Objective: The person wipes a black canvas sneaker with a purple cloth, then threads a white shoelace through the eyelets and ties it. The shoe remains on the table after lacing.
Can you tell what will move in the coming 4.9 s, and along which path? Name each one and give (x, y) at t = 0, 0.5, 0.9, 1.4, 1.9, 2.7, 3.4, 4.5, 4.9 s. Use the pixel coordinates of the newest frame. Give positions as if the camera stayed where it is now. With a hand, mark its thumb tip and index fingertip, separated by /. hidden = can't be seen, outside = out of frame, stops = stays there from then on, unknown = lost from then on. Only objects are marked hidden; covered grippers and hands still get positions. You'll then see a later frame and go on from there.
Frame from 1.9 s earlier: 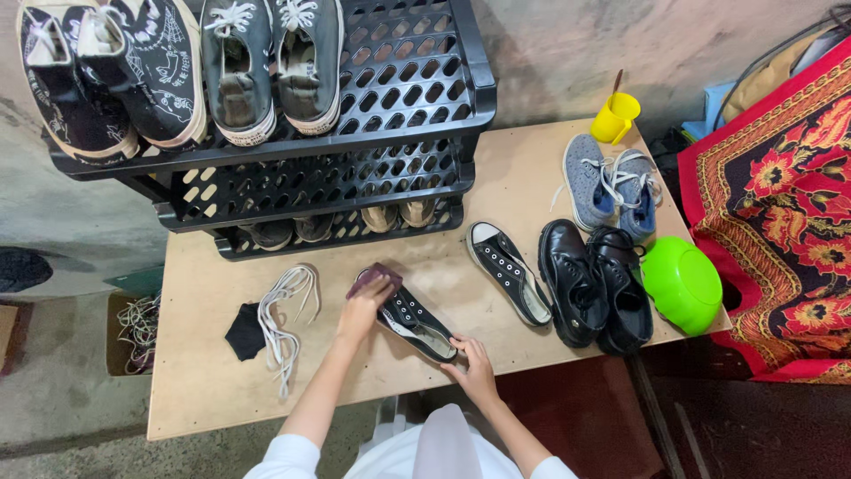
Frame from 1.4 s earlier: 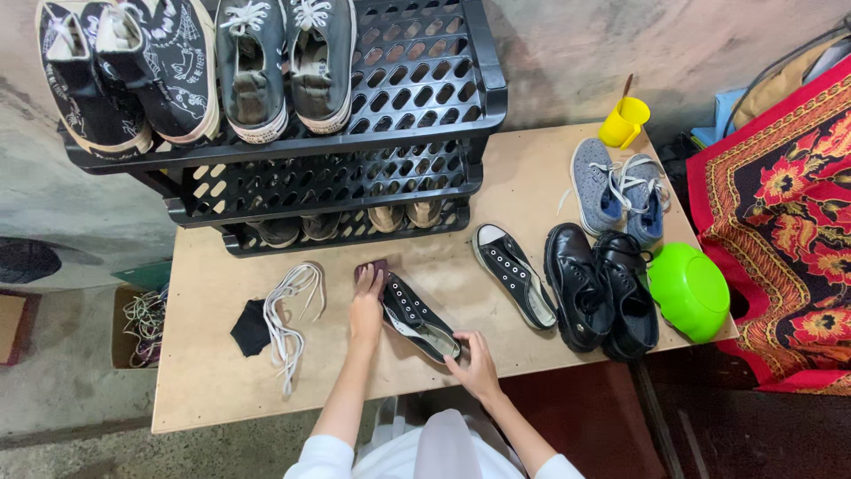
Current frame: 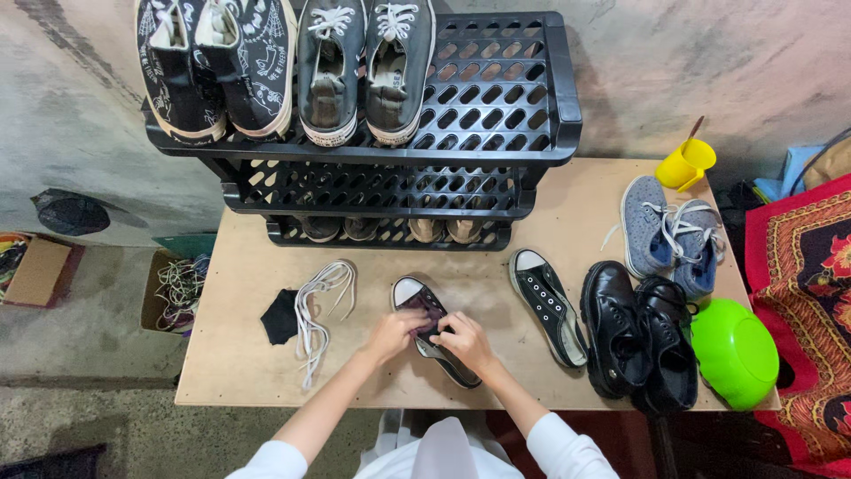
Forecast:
purple cloth: (420, 315) (413, 298) (418, 302) (399, 292) (410, 304) (403, 296) (414, 299) (383, 307) (379, 309)
left hand: (405, 325)/(425, 315) (402, 323)/(422, 310) (407, 324)/(423, 312) (398, 321)/(414, 302) (412, 321)/(418, 303) (397, 328)/(411, 299) (405, 325)/(420, 303) (374, 330)/(380, 304) (371, 333)/(376, 307)
right hand: (432, 340)/(444, 338) (437, 342)/(451, 341) (442, 344)/(442, 342) (447, 346)/(443, 343) (447, 350)/(444, 346) (443, 390)/(446, 367) (458, 373)/(463, 361) (421, 372)/(424, 338) (430, 349)/(429, 341)

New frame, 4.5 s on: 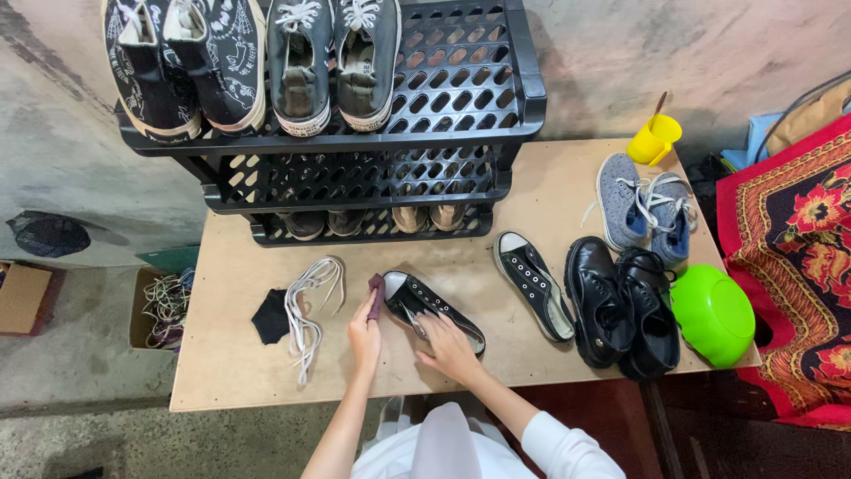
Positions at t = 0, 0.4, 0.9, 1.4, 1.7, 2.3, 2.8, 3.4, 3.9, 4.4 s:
purple cloth: (376, 294) (372, 297) (375, 299) (416, 316) (405, 307) (400, 302) (395, 296) (382, 274) (478, 270) (511, 278)
left hand: (369, 317)/(373, 292) (366, 321)/(369, 295) (372, 325)/(375, 296) (412, 341)/(420, 318) (415, 340)/(420, 319) (413, 335)/(417, 317) (396, 331)/(406, 308) (382, 288)/(380, 274) (474, 275)/(472, 265) (512, 302)/(520, 269)
right hand: (418, 353)/(418, 320) (425, 331)/(424, 323) (436, 316)/(438, 315) (443, 310)/(444, 307) (444, 308)/(445, 305) (442, 313)/(445, 311) (439, 328)/(443, 321) (499, 314)/(504, 308) (519, 315)/(523, 310) (529, 314)/(536, 314)

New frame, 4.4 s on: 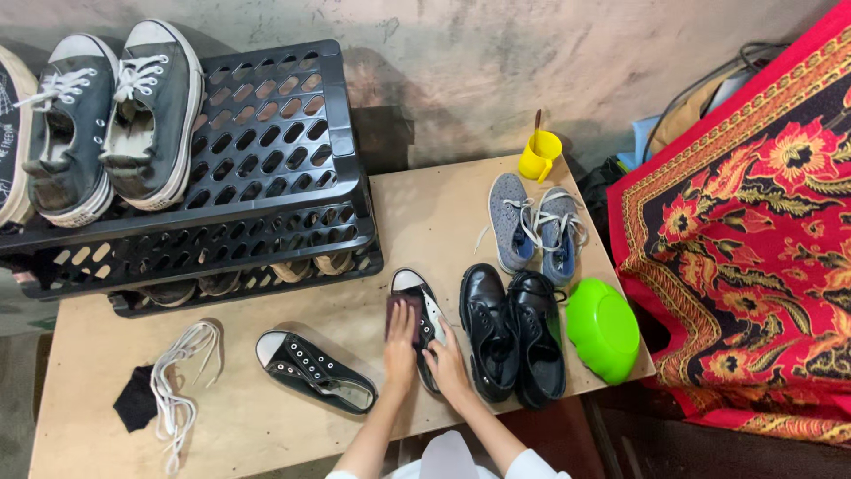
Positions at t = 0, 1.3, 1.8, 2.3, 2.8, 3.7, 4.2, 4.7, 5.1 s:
purple cloth: (403, 315) (416, 334) (406, 310) (400, 284) (399, 268) (417, 283) (417, 315) (421, 312) (415, 303)
left hand: (407, 340)/(411, 306) (420, 355)/(418, 320) (411, 341)/(408, 303) (404, 301)/(414, 273) (396, 281)/(408, 263) (413, 305)/(427, 299) (416, 320)/(428, 312) (411, 326)/(427, 315) (405, 326)/(424, 317)
right hand: (425, 350)/(432, 350) (433, 350)/(438, 346) (432, 348)/(437, 345) (427, 348)/(434, 345) (420, 345)/(433, 337) (421, 342)/(419, 329) (420, 340)/(422, 341) stops

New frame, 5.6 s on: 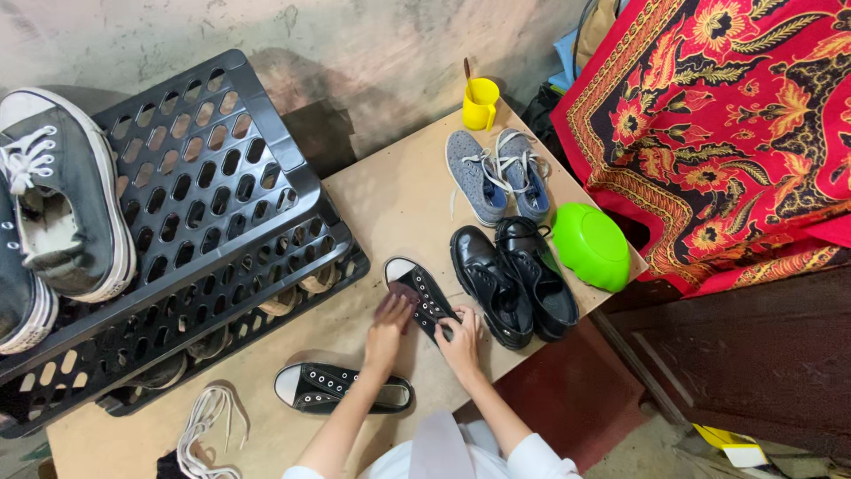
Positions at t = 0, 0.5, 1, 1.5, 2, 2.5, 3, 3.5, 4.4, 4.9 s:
purple cloth: (402, 297) (413, 321) (426, 338) (440, 341) (449, 348) (431, 331) (401, 307) (408, 304) (446, 345) (421, 335)
left hand: (402, 329)/(411, 310) (410, 344)/(423, 318) (433, 364)/(434, 328) (449, 363)/(438, 327) (458, 365)/(445, 330) (445, 346)/(428, 315) (428, 315)/(406, 295) (437, 311)/(415, 289) (428, 336)/(420, 332) (433, 342)/(417, 318)
right hand: (438, 328)/(442, 323) (428, 313)/(437, 311) (436, 309)/(442, 302) (442, 307)/(448, 302) (446, 307)/(448, 301) stops

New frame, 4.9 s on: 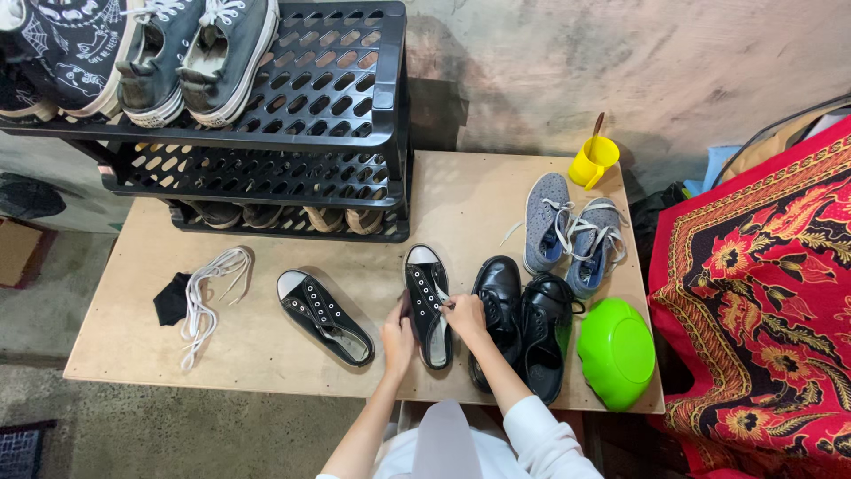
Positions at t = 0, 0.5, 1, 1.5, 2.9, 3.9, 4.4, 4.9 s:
black canvas sneaker without laces: (324, 318) (324, 318) (324, 318) (324, 318) (285, 317) (293, 307) stops
black canvas sneaker without laces: (428, 305) (428, 300) (429, 300) (428, 305) (402, 307) (383, 313) (380, 310) (378, 306)
purple cloth: (404, 307) (423, 336) (423, 341) (419, 334) (311, 309) (348, 295) (327, 268) (354, 306)
left hand: (409, 319)/(410, 293) (424, 348)/(426, 318) (422, 363)/(426, 324) (420, 348)/(423, 316) (301, 311)/(294, 295) (338, 311)/(351, 296) (321, 278)/(327, 272) (341, 323)/(352, 304)
right hand: (441, 307)/(446, 303) (440, 305)/(445, 300) (440, 305)/(445, 300) (440, 310)/(445, 305) (408, 318)/(411, 304) (386, 316)/(407, 311) (392, 300)/(405, 284) (380, 297)/(399, 285)

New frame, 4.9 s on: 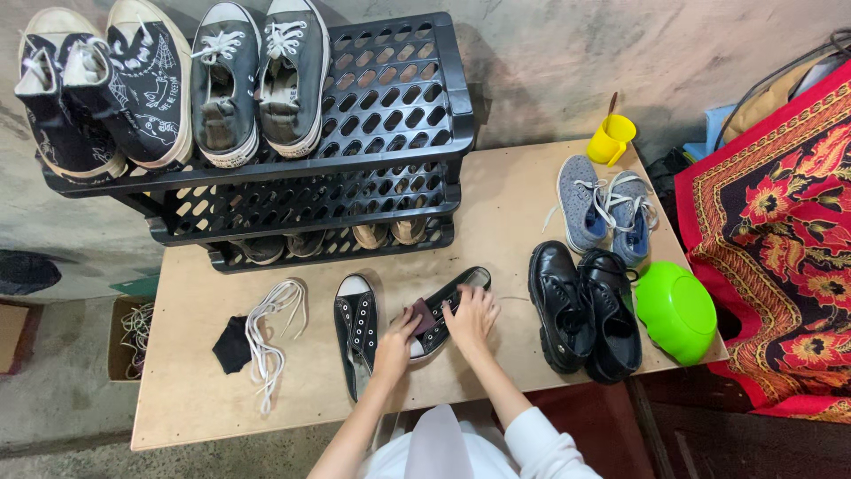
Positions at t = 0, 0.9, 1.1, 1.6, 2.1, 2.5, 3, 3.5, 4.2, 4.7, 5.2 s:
black canvas sneaker without laces: (444, 313) (439, 316) (440, 315) (437, 316) (438, 314) (437, 312) (443, 313) (466, 314) stops
purple cloth: (420, 317) (423, 297) (418, 312) (439, 287) (447, 273) (424, 298) (444, 282) (462, 286) (451, 300) (448, 306) (440, 335)
left hand: (411, 336)/(419, 315) (405, 313)/(417, 293) (407, 335)/(421, 311) (422, 305)/(441, 285) (431, 296)/(451, 273) (407, 312)/(429, 293) (431, 300)/(448, 280) (449, 306)/(467, 284) (444, 316)/(459, 299) (449, 322)/(458, 304) (440, 364)/(448, 336)
right hand: (445, 303)/(461, 288) (447, 302)/(456, 289) (445, 303)/(453, 292) (444, 307)/(448, 293) (444, 306)/(449, 296) (445, 305)/(450, 299) (451, 302)/(458, 295) (473, 302)/(481, 286) stops

